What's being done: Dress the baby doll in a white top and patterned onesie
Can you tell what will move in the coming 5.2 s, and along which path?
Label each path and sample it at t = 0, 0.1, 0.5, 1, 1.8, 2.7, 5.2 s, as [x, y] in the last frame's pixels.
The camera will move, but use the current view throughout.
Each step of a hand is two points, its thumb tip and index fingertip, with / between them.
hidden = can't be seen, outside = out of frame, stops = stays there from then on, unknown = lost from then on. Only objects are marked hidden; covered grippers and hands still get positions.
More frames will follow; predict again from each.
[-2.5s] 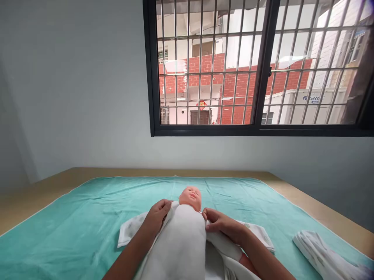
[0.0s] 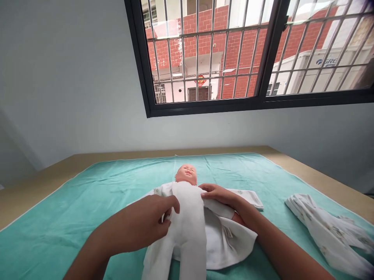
baby doll: [188, 215] [191, 215] [190, 208] [183, 199] [173, 204] [178, 201] hidden
white baby top: [221, 237] [221, 237] [222, 238] [224, 243] [205, 232] [213, 225] [218, 237]
left hand: [167, 218]/[176, 219] [172, 225]/[183, 227] [192, 240]/[203, 242] [225, 218]/[231, 214] [206, 182]/[212, 175] [212, 170]/[214, 169] unknown
right hand: [204, 196]/[199, 195] [203, 197]/[198, 196] [203, 199]/[199, 196] [219, 201]/[214, 198] [205, 206]/[209, 196] [218, 191]/[216, 192] [194, 215]/[186, 207]

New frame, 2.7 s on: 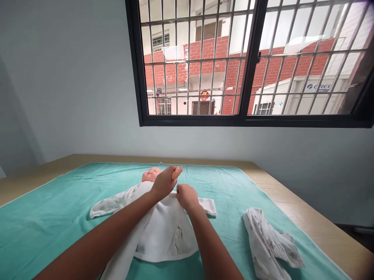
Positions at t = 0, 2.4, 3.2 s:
baby doll: [142, 201] hidden [144, 209]
white baby top: [168, 227] [149, 226] [154, 206]
right hand: [181, 196]/[178, 197] [133, 205]/[132, 200] [152, 249]/[148, 231]

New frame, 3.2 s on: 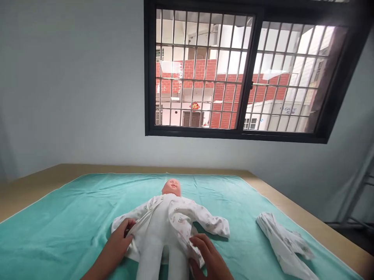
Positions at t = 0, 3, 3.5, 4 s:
white baby top: [184, 218] [194, 223] [198, 222] [197, 224]
patterned baby pants: [283, 243] [283, 243] [283, 243] [287, 253]
left hand: [133, 234]/[139, 227] [144, 232]/[146, 228] [145, 233]/[146, 229] [143, 237]/[143, 236]

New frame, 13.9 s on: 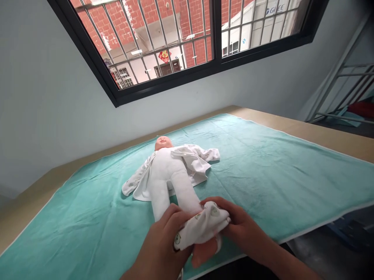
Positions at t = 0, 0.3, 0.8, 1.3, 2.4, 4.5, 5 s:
patterned baby pants: [202, 227] [190, 213] [189, 207] [203, 223] [180, 226] [161, 201] [157, 195]
left hand: [192, 237]/[196, 227] [186, 216]/[186, 200] [182, 204]/[181, 196] [195, 251]/[202, 226] [157, 187]/[159, 203] [153, 203]/[163, 196] unknown
right hand: [211, 225]/[202, 209] [206, 208]/[201, 206] [205, 189]/[205, 193] [223, 202]/[211, 198] [178, 219]/[170, 211] unknown

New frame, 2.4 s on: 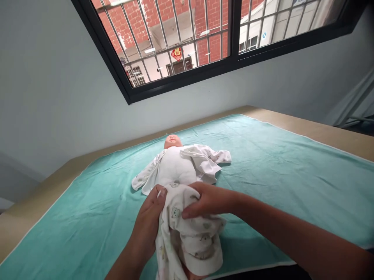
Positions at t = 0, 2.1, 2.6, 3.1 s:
patterned baby pants: [187, 229] [168, 200] [165, 194] [170, 194]
left hand: [166, 186]/[166, 203] [161, 201]/[170, 195] unknown

